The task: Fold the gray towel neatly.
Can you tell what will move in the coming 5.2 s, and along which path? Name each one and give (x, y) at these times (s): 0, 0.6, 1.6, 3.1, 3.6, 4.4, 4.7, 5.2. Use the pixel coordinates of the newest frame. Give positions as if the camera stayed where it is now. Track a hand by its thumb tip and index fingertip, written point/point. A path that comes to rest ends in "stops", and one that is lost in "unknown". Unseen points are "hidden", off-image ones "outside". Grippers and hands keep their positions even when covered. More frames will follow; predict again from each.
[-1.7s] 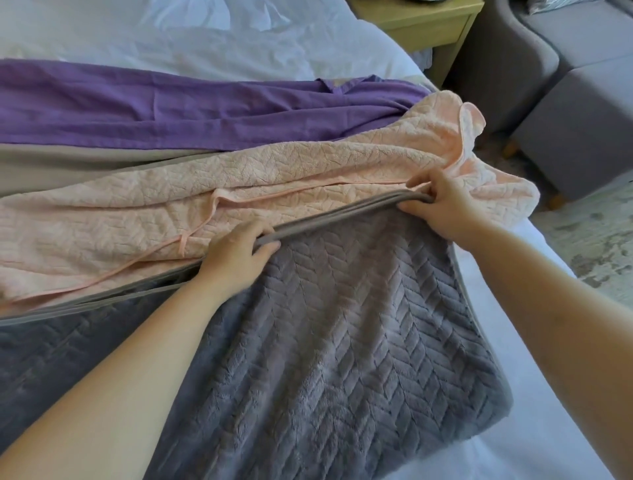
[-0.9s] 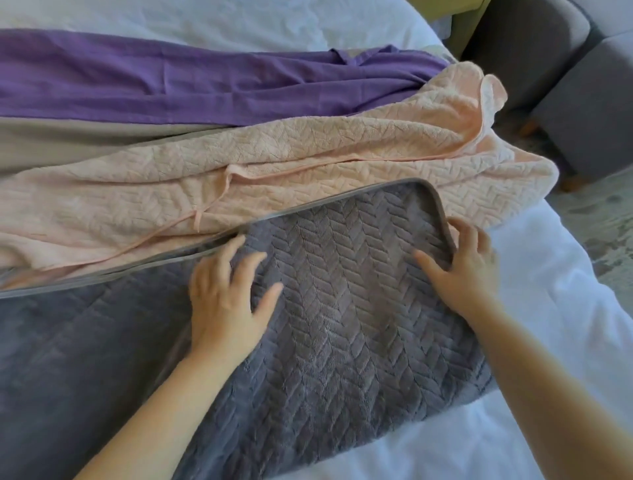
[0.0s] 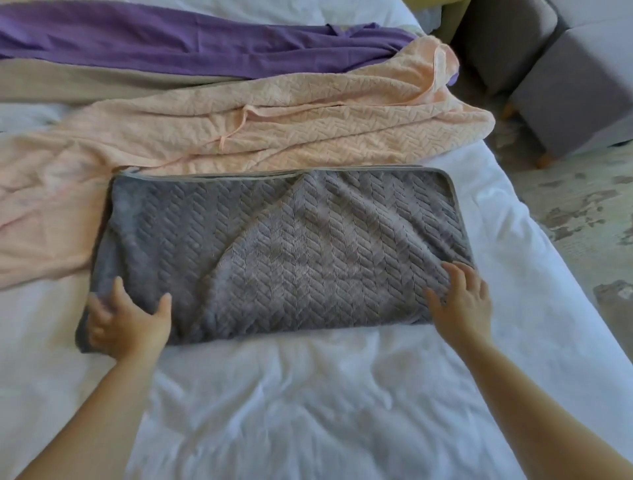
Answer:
gray herringbone towel: (279, 255) (274, 267) (193, 360) (161, 345) (186, 341) (213, 336) (230, 328) (228, 320)
left hand: (168, 297)/(119, 283) (76, 332)/(66, 341) (18, 328)/(12, 324) outside outside (207, 260)/(208, 244) (236, 238)/(235, 232) (227, 228)/(217, 233)
right hand: (428, 289)/(448, 264) (294, 321)/(291, 302) (129, 316)/(139, 306) (127, 284)/(135, 269) (146, 253)/(162, 240) (330, 221)/(334, 202) (366, 203)/(368, 201) (366, 201)/(367, 197)

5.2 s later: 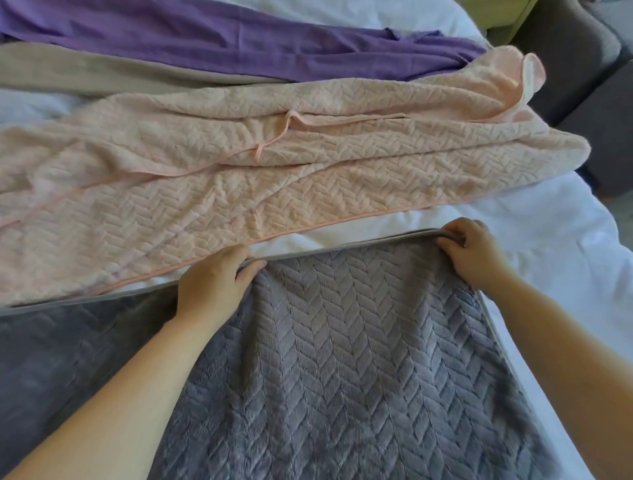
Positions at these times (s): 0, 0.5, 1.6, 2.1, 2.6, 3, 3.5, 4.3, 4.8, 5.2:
gray herringbone towel: (252, 391) (251, 389) (201, 427) outside outside outside outside (149, 456) (130, 451) (133, 444)
left hand: (260, 262)/(245, 266) (252, 265)/(253, 255) outside/(346, 431) (194, 433)/(244, 427) (154, 408)/(140, 365) outside outside (176, 293)/(184, 302) (189, 375)/(144, 341) outside/(4, 474)
right hand: (439, 238)/(438, 233) (428, 232)/(434, 217) (500, 440)/(514, 429) outside outside outside outside (258, 415)/(272, 351) (232, 342)/(249, 292) (180, 429)/(190, 368)

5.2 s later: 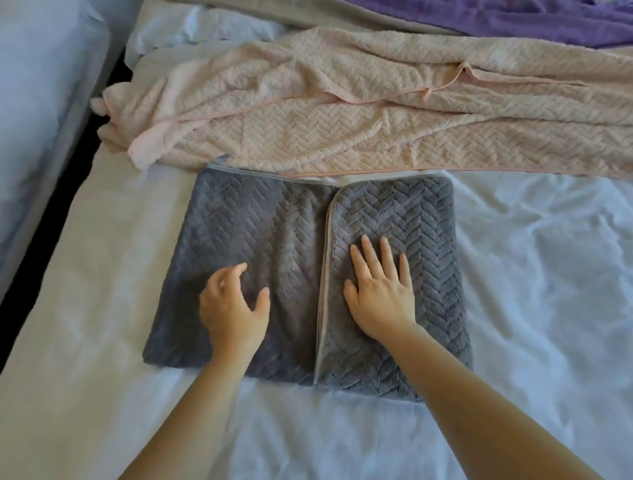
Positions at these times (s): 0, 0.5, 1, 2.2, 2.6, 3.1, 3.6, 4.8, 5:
gray herringbone towel: (312, 277) (308, 291) (393, 291) (412, 287) (409, 288) (406, 294) (414, 292) outside (630, 321)
left hand: (264, 288)/(241, 264) (180, 332)/(167, 323) (460, 361)/(463, 339) (422, 318)/(403, 265) (430, 262)/(408, 211) (401, 213)/(380, 179) (402, 310)/(389, 265) (571, 378)/(552, 343) (591, 361)/(506, 330)
right hand: (347, 277)/(355, 242) (315, 324)/(336, 290) (533, 310)/(465, 302) (459, 231)/(481, 226) (456, 183)/(460, 191) (427, 218)/(436, 191) (433, 306)/(442, 268) outside outside

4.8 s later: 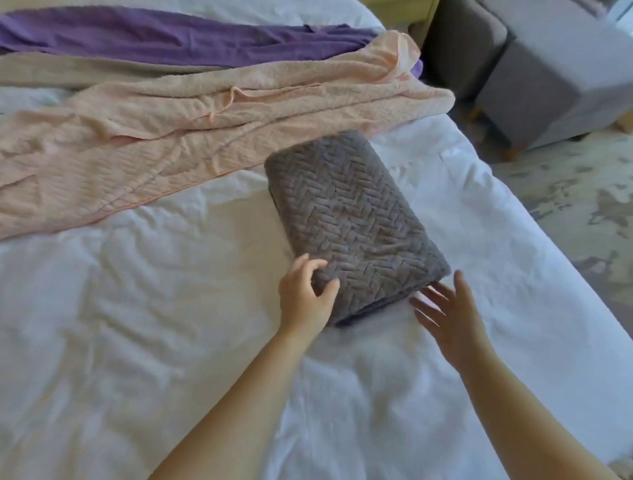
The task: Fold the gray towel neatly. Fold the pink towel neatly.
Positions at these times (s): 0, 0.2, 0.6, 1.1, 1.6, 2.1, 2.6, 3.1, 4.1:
gray herringbone towel: (351, 226) (407, 216) outside outside outside outside hidden hidden hidden
pink herringbone towel: (193, 131) (193, 131) (193, 131) (193, 131) (193, 131) (193, 131) (193, 131) (193, 131) (163, 153)
left hand: (337, 279)/(324, 262) (339, 261)/(313, 269) (434, 298)/(400, 265) (445, 251)/(382, 242) (430, 234)/(395, 209) (523, 334)/(493, 268) (464, 328)/(453, 285) (252, 293)/(246, 266) (163, 262)/(143, 249)
right hand: (451, 271)/(423, 276) (443, 251)/(446, 261) (499, 286)/(504, 282) (601, 329)/(605, 328) (595, 316)/(599, 331) (575, 328)/(583, 303) (526, 393)/(520, 366) (424, 332)/(414, 323) (228, 172)/(231, 164)

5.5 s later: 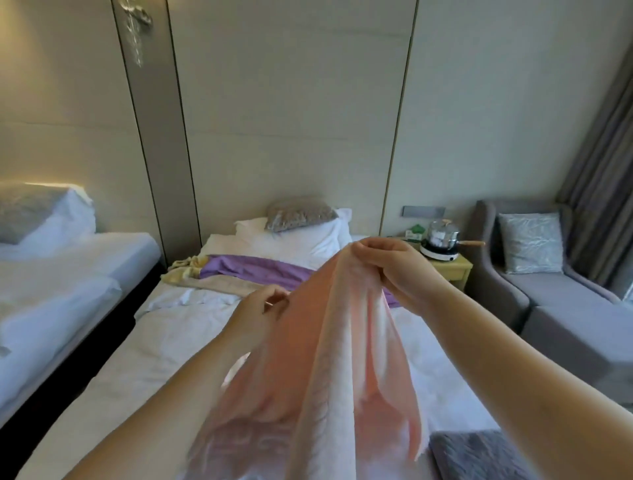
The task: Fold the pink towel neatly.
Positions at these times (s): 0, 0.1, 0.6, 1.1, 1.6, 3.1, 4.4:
pink herringbone towel: (326, 386) (327, 361) (308, 320) (317, 351) (335, 348) (329, 344) (330, 338)
left hand: (285, 299)/(292, 303) (268, 262)/(277, 265) (247, 159)/(257, 162) (314, 254)/(319, 264) (355, 283)/(353, 275) (363, 203)/(362, 206) (366, 212)/(344, 211)
right hand: (352, 249)/(344, 257) (358, 225)/(354, 235) (384, 192)/(386, 200) (369, 201)/(366, 201) (366, 194)/(357, 189) (369, 248)/(359, 247) (372, 307)/(364, 293)

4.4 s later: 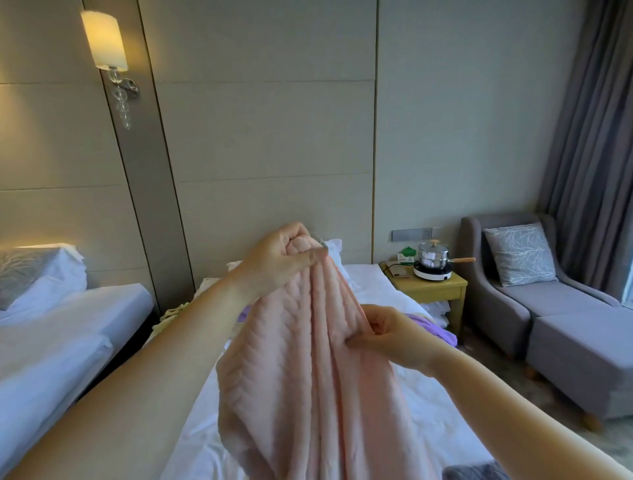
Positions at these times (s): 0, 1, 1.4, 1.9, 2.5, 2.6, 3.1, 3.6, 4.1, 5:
pink herringbone towel: (316, 376) (301, 393) (308, 401) (290, 405) (287, 401) (286, 403) (278, 392) (266, 375) (275, 361) (276, 383)
left hand: (328, 249)/(308, 250) (289, 289)/(282, 294) (321, 345)/(322, 305) (310, 327)/(316, 326) (307, 335)/(312, 320) (319, 315)/(317, 314) (311, 291)/(310, 289) (304, 258)/(295, 255) (264, 217)/(260, 224) (287, 267)/(284, 270)
right hand: (349, 340)/(340, 327) (346, 367)/(349, 359) (331, 312)/(330, 308) (341, 316)/(344, 313) (326, 314)/(330, 311) (318, 311)/(322, 309) (315, 304)/(318, 299) (312, 296)/(316, 303) (306, 342)/(300, 333) (319, 351)/(322, 345)

